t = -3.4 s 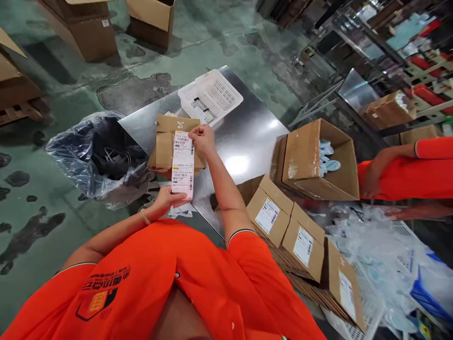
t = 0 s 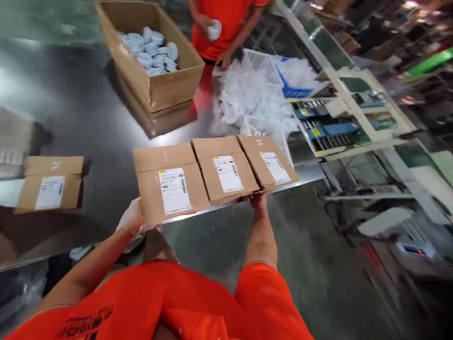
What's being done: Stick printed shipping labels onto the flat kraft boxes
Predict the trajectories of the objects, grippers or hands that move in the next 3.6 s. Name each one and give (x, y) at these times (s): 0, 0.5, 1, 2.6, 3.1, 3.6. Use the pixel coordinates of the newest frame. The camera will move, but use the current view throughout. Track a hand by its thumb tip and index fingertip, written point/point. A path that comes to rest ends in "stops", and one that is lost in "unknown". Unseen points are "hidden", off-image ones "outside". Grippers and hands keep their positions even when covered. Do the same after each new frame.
bundle of labeled flat kraft boxes: (224, 171) (205, 183) stops
strip of printed shipping labels: hidden (78, 262) outside outside outside outside
flat kraft box: (51, 185) (51, 185) (6, 225) outside stops
right hand: (268, 183)/(251, 181) (109, 226)/(108, 224) (64, 235)/(61, 223) outside outside unknown

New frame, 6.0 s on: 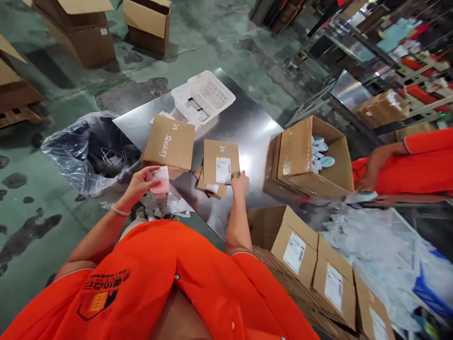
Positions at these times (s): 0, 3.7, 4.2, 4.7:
flat kraft box: hidden (171, 144) (173, 141) (190, 156)
right hand: (232, 170)/(232, 167) (184, 139)/(194, 134) (189, 150)/(190, 150) unknown

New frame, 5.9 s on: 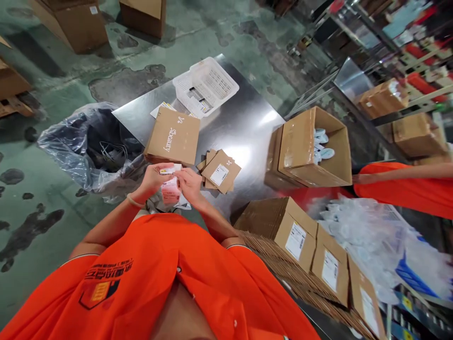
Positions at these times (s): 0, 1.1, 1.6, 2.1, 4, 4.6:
strip of printed shipping labels: (171, 185) (157, 175) (164, 175) (156, 188) (170, 179) (159, 187)
flat kraft box: (174, 136) (178, 134) (227, 163) (219, 175) (219, 175) hidden
flat kraft box: hidden hidden (173, 136) (173, 136) (207, 146) (223, 172)
left hand: (178, 177)/(174, 167) (155, 161)/(151, 149) (163, 176)/(161, 163) (148, 172)/(147, 165) (168, 167)/(168, 160) (146, 162)/(149, 161)
right hand: (177, 174)/(172, 177) (188, 134)/(195, 130) (219, 166)/(225, 160) (158, 182)/(159, 178) (223, 154)/(221, 153) (162, 180)/(162, 174)

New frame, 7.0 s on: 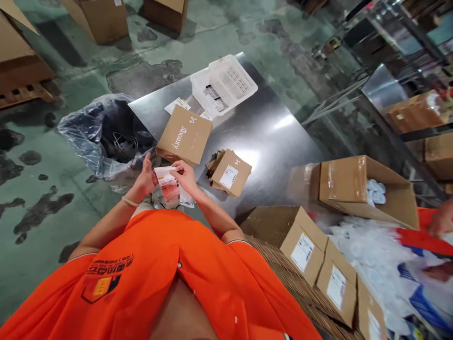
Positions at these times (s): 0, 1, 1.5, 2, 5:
strip of printed shipping labels: (168, 183) (175, 161) (165, 170) (173, 171) (165, 173)
flat kraft box: (185, 134) (185, 134) (186, 135) (237, 151) hidden
left hand: (160, 160)/(163, 157) (172, 181)/(168, 181) (163, 153)/(162, 142) (174, 157)/(172, 156) (159, 156)/(159, 151)
right hand: (169, 172)/(171, 169) (194, 129)/(196, 126) (205, 137)/(212, 133) (249, 164)/(244, 165) (167, 169)/(169, 165)

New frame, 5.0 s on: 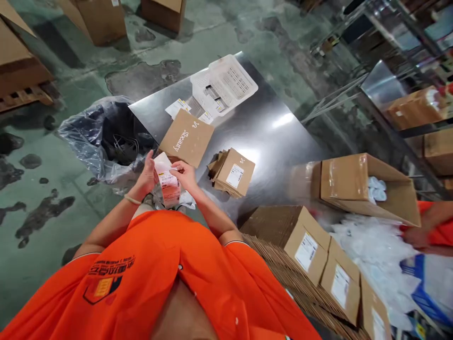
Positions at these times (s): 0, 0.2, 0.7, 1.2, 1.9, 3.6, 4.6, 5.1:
strip of printed shipping labels: (167, 176) (168, 178) (172, 173) (165, 177) (170, 171) (166, 182) (167, 177) (167, 165)
flat kraft box: (187, 138) (187, 138) (187, 138) (187, 138) (190, 139) (240, 170) stops
left hand: (161, 158)/(160, 153) (172, 175)/(167, 155) (174, 173)/(173, 167) (164, 181)/(161, 184) (167, 155)/(168, 140) (159, 156)/(163, 156) (167, 181)/(161, 186) (167, 155)/(168, 141)
right hand: (169, 171)/(171, 168) (170, 169)/(171, 165) (180, 159)/(178, 161) (191, 134)/(200, 127) (204, 150)/(205, 151) (171, 179)/(172, 173) (194, 138)/(200, 132) (206, 151)/(211, 148)

